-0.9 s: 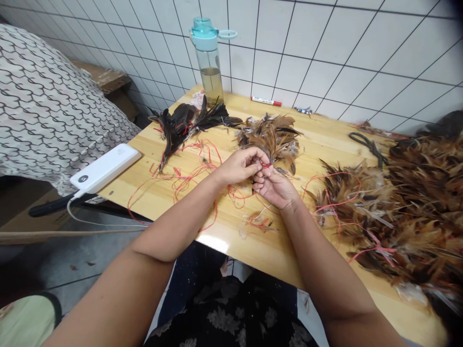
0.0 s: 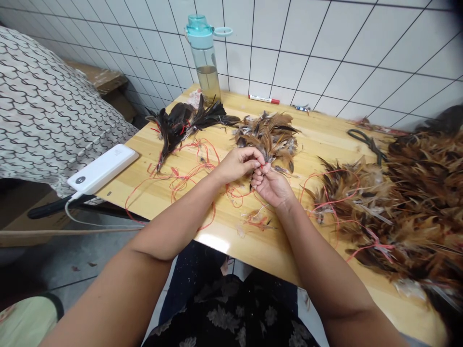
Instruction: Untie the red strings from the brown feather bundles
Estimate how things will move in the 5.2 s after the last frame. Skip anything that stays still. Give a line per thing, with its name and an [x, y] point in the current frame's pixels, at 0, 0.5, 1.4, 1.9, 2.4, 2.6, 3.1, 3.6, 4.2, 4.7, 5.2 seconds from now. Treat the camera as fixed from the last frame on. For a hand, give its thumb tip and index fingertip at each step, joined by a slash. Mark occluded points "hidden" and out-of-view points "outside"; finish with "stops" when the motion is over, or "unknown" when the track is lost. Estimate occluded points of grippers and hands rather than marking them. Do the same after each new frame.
right hand: [259, 166]/[265, 169] [260, 164]/[265, 169] [261, 163]/[267, 168] [262, 162]/[267, 169] [264, 161]/[267, 168] [265, 159]/[267, 169] [264, 163]/[268, 168] stops

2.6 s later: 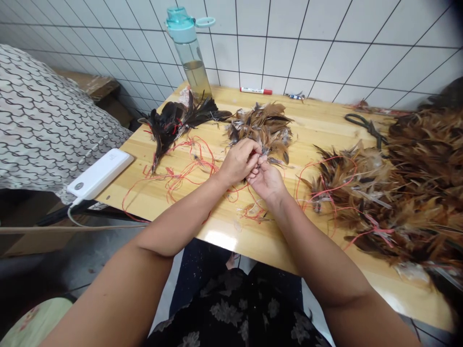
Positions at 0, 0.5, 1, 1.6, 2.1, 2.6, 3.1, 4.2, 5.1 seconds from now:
right hand: [258, 151]/[260, 161] [258, 155]/[261, 161] [260, 155]/[260, 161] [257, 157]/[258, 163] [256, 157]/[259, 163] [257, 157]/[258, 162] [256, 157]/[259, 163] [251, 158]/[257, 159] [254, 160]/[259, 162]

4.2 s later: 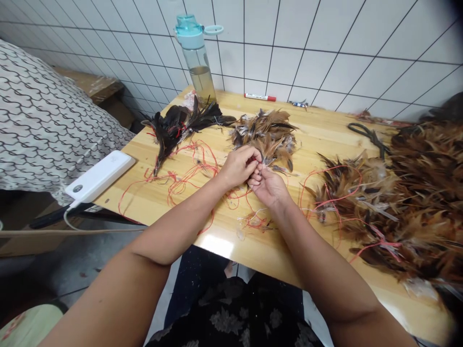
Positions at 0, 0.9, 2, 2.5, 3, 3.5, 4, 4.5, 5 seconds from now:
left hand: [254, 161]/[259, 163] [257, 163]/[260, 161] [259, 163]/[259, 160] [257, 155]/[251, 155] [259, 157]/[251, 156] [258, 158]/[249, 152] [256, 158]/[247, 153] [260, 157]/[251, 152] [260, 160]/[259, 158]

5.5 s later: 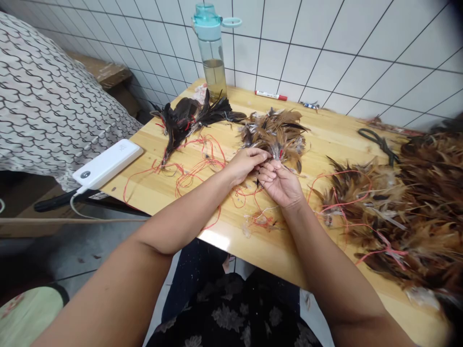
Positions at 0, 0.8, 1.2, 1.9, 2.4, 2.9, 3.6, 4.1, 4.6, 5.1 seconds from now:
brown feather bundle: [284, 141] [282, 140] [283, 142] [282, 140] [282, 140] [282, 140] [280, 142] [281, 142] [276, 141] [272, 142]
red string: hidden [266, 149] [261, 153] [268, 159] [269, 161] [269, 165] [261, 157] stops
left hand: [270, 156]/[269, 157] [268, 154]/[264, 154] [258, 140]/[251, 142] [273, 157]/[265, 160] [270, 160]/[268, 164] [273, 167]/[266, 169] [273, 162]/[266, 161] [276, 163]/[265, 160] [276, 167]/[269, 167] [276, 166]/[267, 171]

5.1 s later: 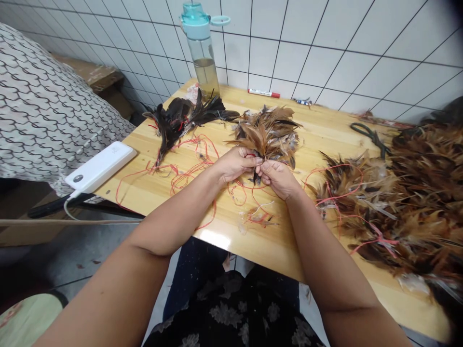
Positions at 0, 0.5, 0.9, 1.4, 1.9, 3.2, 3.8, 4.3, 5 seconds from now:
left hand: [267, 162]/[260, 167] [269, 164]/[258, 167] [268, 162]/[262, 165] [269, 161]/[262, 165] [268, 160]/[261, 167] [265, 152]/[260, 154] [268, 159]/[264, 153] [269, 161]/[264, 158] [268, 152]/[264, 166]
right hand: [261, 163]/[257, 172] [257, 164]/[255, 172] [261, 159]/[263, 173] [260, 162]/[261, 175] [259, 163]/[258, 172] [260, 159]/[265, 153] [257, 161]/[262, 158] [259, 161]/[261, 170] [264, 156]/[263, 167]

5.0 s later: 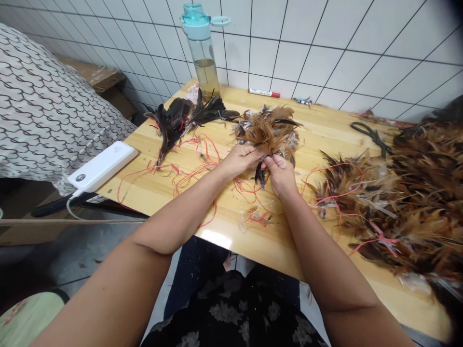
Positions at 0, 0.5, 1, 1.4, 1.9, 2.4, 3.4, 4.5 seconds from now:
brown feather bundle: [265, 138] [266, 140] [264, 141] [273, 135] [281, 132] [280, 135] [271, 141] [265, 148]
red string: hidden hidden hidden [261, 153] [266, 152] [269, 159] [264, 161] hidden
left hand: [268, 151]/[264, 166] [269, 154]/[264, 166] [271, 158]/[265, 158] [265, 150]/[262, 153] [262, 152]/[261, 156] [263, 159]/[261, 162] [262, 162]/[261, 163] [259, 161]/[258, 160]
right hand: [264, 155]/[263, 166] [265, 155]/[265, 165] [259, 159]/[260, 167] [266, 154]/[269, 162] [272, 147]/[279, 158] [279, 155]/[278, 163] [272, 152]/[273, 164] [262, 157]/[265, 170]

